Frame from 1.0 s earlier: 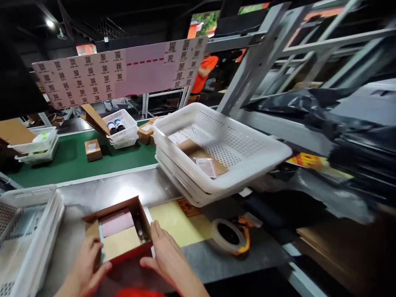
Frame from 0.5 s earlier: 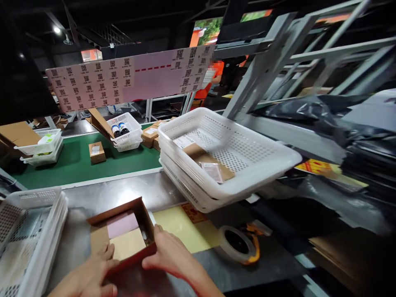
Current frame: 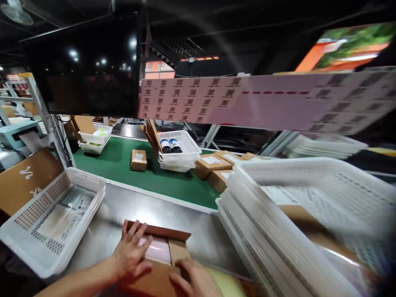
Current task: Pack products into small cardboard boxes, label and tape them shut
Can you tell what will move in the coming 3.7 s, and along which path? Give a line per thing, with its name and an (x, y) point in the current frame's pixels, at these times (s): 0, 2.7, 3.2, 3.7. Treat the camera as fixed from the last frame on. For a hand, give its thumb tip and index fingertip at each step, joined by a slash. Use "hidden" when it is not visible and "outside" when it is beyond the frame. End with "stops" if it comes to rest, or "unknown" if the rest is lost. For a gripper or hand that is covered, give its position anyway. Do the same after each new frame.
brown cardboard shipping box: (156, 260) (152, 272) stops
tan product box: (160, 281) (160, 281) (208, 266) hidden
pink product box: (157, 250) (156, 253) (159, 263) (167, 252)
left hand: (151, 269)/(153, 241) (146, 256)/(151, 250) (146, 269)/(152, 251) (172, 282)/(173, 247)
right hand: (174, 276)/(174, 270) outside/(165, 263) outside/(238, 262) unknown

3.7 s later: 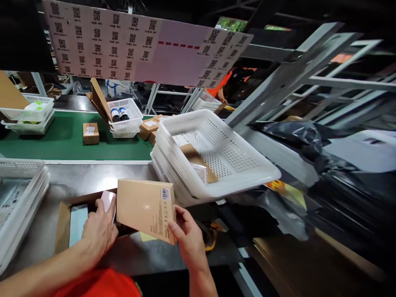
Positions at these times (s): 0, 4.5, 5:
pink product box: (109, 202) hidden (98, 243)

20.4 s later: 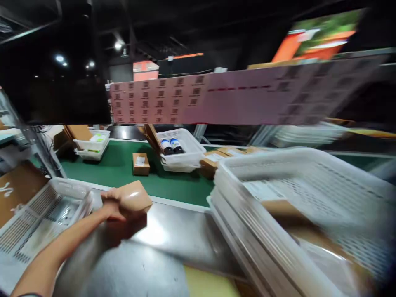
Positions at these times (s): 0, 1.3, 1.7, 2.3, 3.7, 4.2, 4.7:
brown cardboard shipping box: (128, 208) (145, 274) stops
white shipping label: hidden (39, 243) (62, 272) outside outside (140, 283) (142, 259)
left hand: (123, 221)/(119, 197) (67, 242)/(62, 241) unknown

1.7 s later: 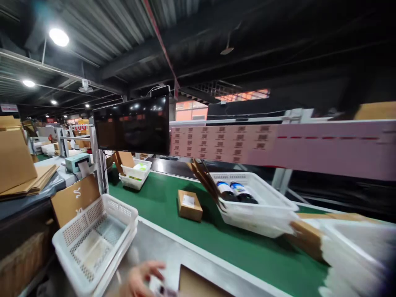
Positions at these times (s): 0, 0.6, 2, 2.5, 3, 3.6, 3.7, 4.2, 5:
white shipping label: (115, 288) outside outside outside outside outside outside outside outside

